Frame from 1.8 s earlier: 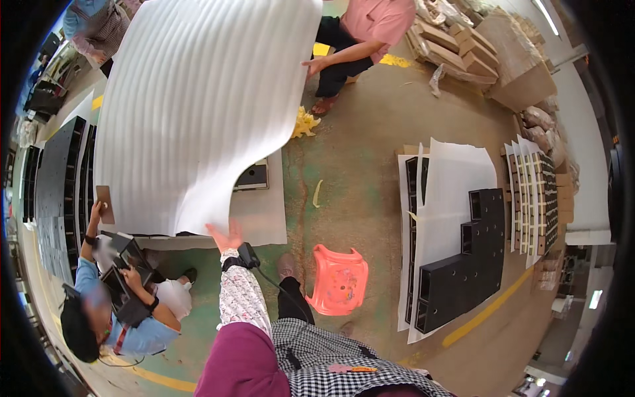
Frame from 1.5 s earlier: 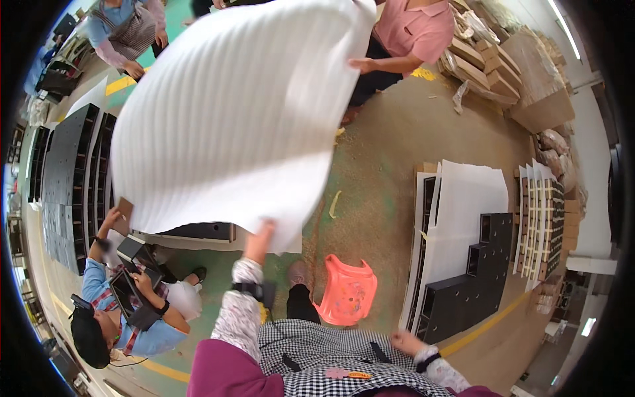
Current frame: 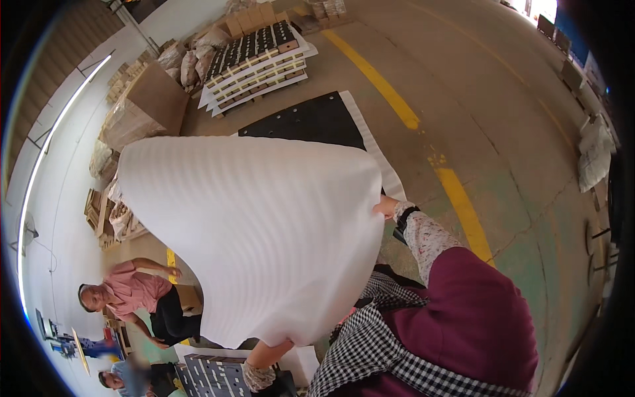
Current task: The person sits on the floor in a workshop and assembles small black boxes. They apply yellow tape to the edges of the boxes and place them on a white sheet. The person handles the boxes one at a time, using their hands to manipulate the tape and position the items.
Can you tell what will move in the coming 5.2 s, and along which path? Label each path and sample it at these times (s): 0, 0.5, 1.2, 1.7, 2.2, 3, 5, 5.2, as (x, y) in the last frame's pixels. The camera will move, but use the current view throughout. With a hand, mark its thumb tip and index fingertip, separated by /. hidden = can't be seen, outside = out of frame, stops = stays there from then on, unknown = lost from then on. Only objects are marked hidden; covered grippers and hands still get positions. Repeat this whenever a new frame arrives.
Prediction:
white foam sheet: (273, 228) (246, 179) (236, 197) (229, 224) (201, 238) (217, 242) (292, 141) (296, 145)
plain black box: hidden hidden hidden (332, 394) (332, 394) (332, 394) (219, 207) (239, 202)
left hand: (292, 342)/(293, 335) (246, 265)/(245, 260) (285, 248)/(283, 242) (302, 336)/(293, 335) (348, 387)/(348, 387) outside (203, 213)/(210, 217) (224, 206)/(229, 212)
right hand: (371, 212)/(365, 204) (327, 211)/(321, 213) (272, 227)/(267, 216) (224, 203)/(218, 203) (210, 241)/(198, 241) (228, 206)/(226, 199) (265, 199)/(272, 194) (315, 203)/(320, 204)

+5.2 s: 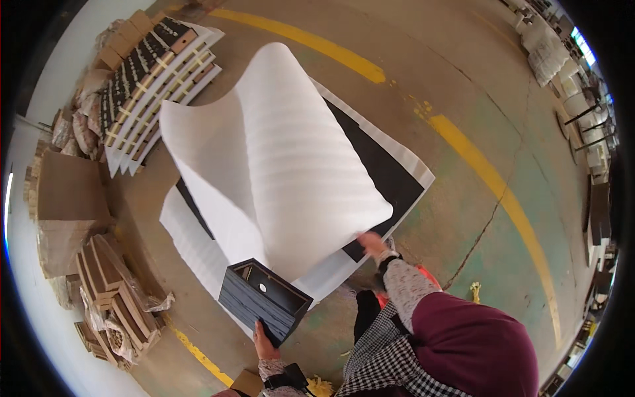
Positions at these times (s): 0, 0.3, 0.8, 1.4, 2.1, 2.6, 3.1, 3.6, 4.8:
white foam sheet: (278, 169) (275, 171) (256, 184) (282, 155) (269, 180) (295, 183) (299, 191) (300, 193) (265, 349)
plain black box: (264, 301) (280, 287) (280, 293) (280, 287) (293, 241) (306, 221) (340, 165) (353, 158) (356, 152)
left hand: (255, 325)/(263, 321) (269, 306)/(276, 303) (270, 313)/(278, 310) (271, 306)/(275, 307) (284, 260)/(285, 266) (300, 234)/(301, 240) (340, 176)/(337, 181) (357, 169)/(355, 173) (390, 356)/(395, 358)
right hand: (354, 238)/(355, 232) (378, 195)/(396, 190) (344, 194)/(345, 198) (394, 148)/(387, 133) (347, 128)/(348, 128) (392, 147)/(396, 148) (393, 152)/(397, 153) (394, 158)/(397, 161) (427, 261)/(424, 259)

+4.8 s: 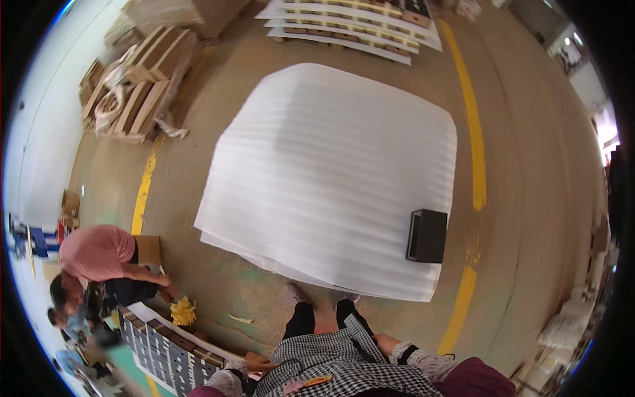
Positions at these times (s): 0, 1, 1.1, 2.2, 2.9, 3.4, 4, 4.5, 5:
crumpled yellow tape scrap: (241, 319) (241, 319) (241, 319) (241, 319) (241, 319) (244, 299) (219, 390) outside outside
left hand: (275, 364)/(272, 367) (272, 382)/(278, 373) (273, 381)/(279, 373) outside outside (230, 391)/(230, 388) (223, 396)/(221, 391) outside outside
right hand: (373, 341)/(371, 337) (279, 291)/(281, 285) (276, 291)/(278, 285) (204, 349)/(210, 342) (228, 331)/(228, 328) (252, 311)/(251, 308) (237, 395)/(236, 392) (229, 376)/(224, 373) (221, 365)/(209, 366)

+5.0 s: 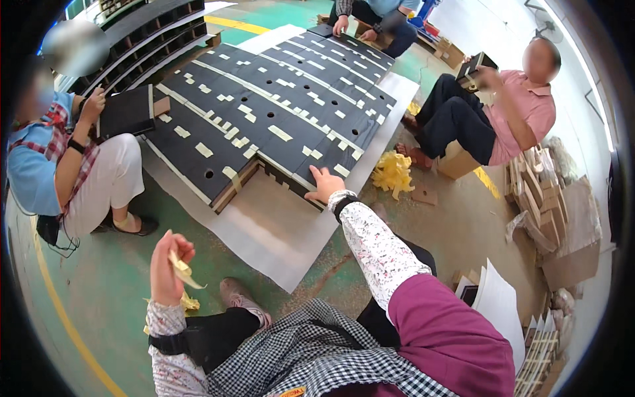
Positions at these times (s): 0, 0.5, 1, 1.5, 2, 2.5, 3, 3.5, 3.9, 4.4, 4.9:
black box with taped edges: (317, 176) (300, 198) (285, 217) stops
crumpled yellow tape scrap: (183, 270) (190, 280) (231, 259) (247, 238) (306, 264) (324, 284) (332, 284) (329, 283) (269, 228) (275, 202) (271, 204)
brown board with hole: hidden (321, 224) (311, 233) (302, 241) stops
left hand: (165, 235)/(175, 244) (184, 247)/(191, 258) (238, 253)/(237, 259) (258, 244)/(252, 242) (324, 279)/(318, 263) (349, 281)/(342, 274) (353, 283)/(350, 277) (346, 280)/(346, 278) (280, 228)/(272, 224) (285, 202)/(275, 203) (282, 204)/(272, 203)
right hand: (310, 196)/(314, 168) (306, 182)/(311, 173) (298, 193)/(291, 196) (337, 181)/(326, 178) (358, 166)/(351, 164) (309, 189)/(306, 189) (315, 187)/(306, 192) (308, 188)/(299, 193) (297, 216)/(297, 207) stops

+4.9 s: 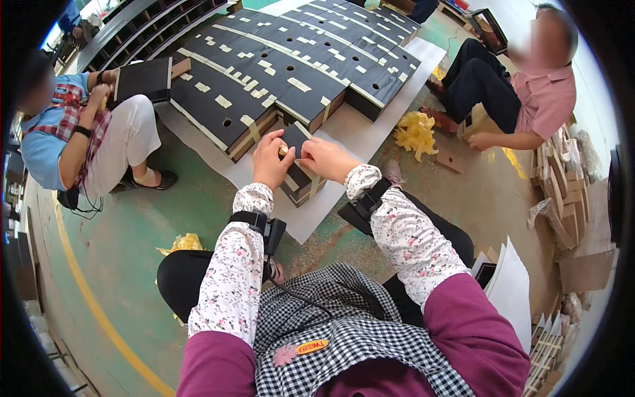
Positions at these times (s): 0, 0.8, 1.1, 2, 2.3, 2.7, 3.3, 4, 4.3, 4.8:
black box with taped edges: (297, 165) (301, 159) (298, 161) (298, 154) (280, 158) (304, 150) (303, 155) (303, 155) (302, 158) (276, 168)
crumpled yellow tape scrap: (283, 150) hidden hidden (302, 160) (264, 158) (320, 179) (342, 234) (312, 168) (318, 163) (239, 169)
long yellow tape strip: (311, 179) (323, 184) (326, 202) (346, 200) (346, 200) (346, 200) (346, 200) (346, 200) (336, 192) (373, 141)
brown board with hole: (309, 192) (306, 192) (310, 185) (314, 177) (291, 174) (304, 178) (318, 183) (318, 183) (314, 187) (275, 190)
left hand: (292, 149)/(283, 148) (294, 146)/(288, 145) (292, 146)/(286, 143) (301, 166)/(302, 134) (271, 164)/(269, 141) (323, 187)/(319, 156) (371, 227)/(371, 226) (333, 165)/(330, 158) (322, 166)/(323, 147) (260, 171)/(255, 157)
right hand: (302, 159)/(308, 154) (312, 177)/(311, 172) (332, 227)/(333, 226) (428, 168)/(421, 162) (390, 153)/(381, 148) (397, 123)/(379, 122) (361, 124)/(353, 128) (333, 179)/(333, 179) (313, 200)/(317, 197) (352, 158)/(351, 160)

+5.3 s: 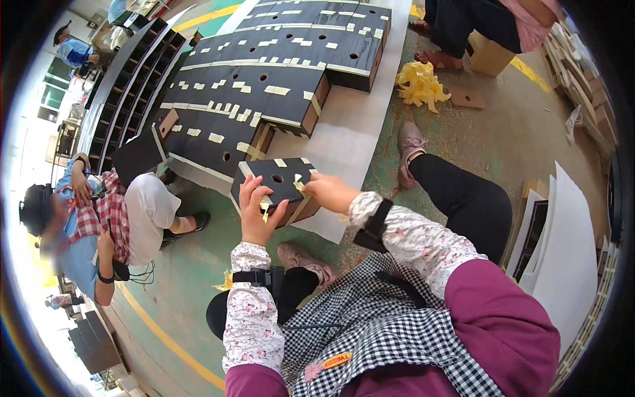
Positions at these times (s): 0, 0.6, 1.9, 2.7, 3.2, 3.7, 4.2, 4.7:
black box with taped edges: (278, 191) (276, 191) (270, 171) (297, 165) stops
crumpled yellow tape scrap: (266, 205) (265, 201) (240, 151) (269, 153) (292, 155) (294, 189) (311, 225) (282, 218)
long yellow tape strip: (300, 183) (298, 190) (342, 250) (420, 182) (529, 189) (484, 207) (513, 117) (283, 293)
brown board with hole: (301, 208) (298, 208) (282, 171) (407, 127) (525, 139) (442, 191) hidden hidden
left hand: (282, 202)/(269, 193) (281, 197)/(268, 189) (256, 148)/(240, 151) (326, 146)/(321, 144) (307, 147)/(312, 152) (309, 176)/(305, 186) (321, 213)/(321, 209) (292, 198)/(307, 178)
right hand: (312, 189)/(308, 188) (314, 191)/(310, 190) (347, 244)/(346, 233) (414, 169)/(408, 162) (522, 157)/(525, 150) (451, 204)/(452, 204) (497, 120)/(491, 110) (323, 232)/(314, 217)

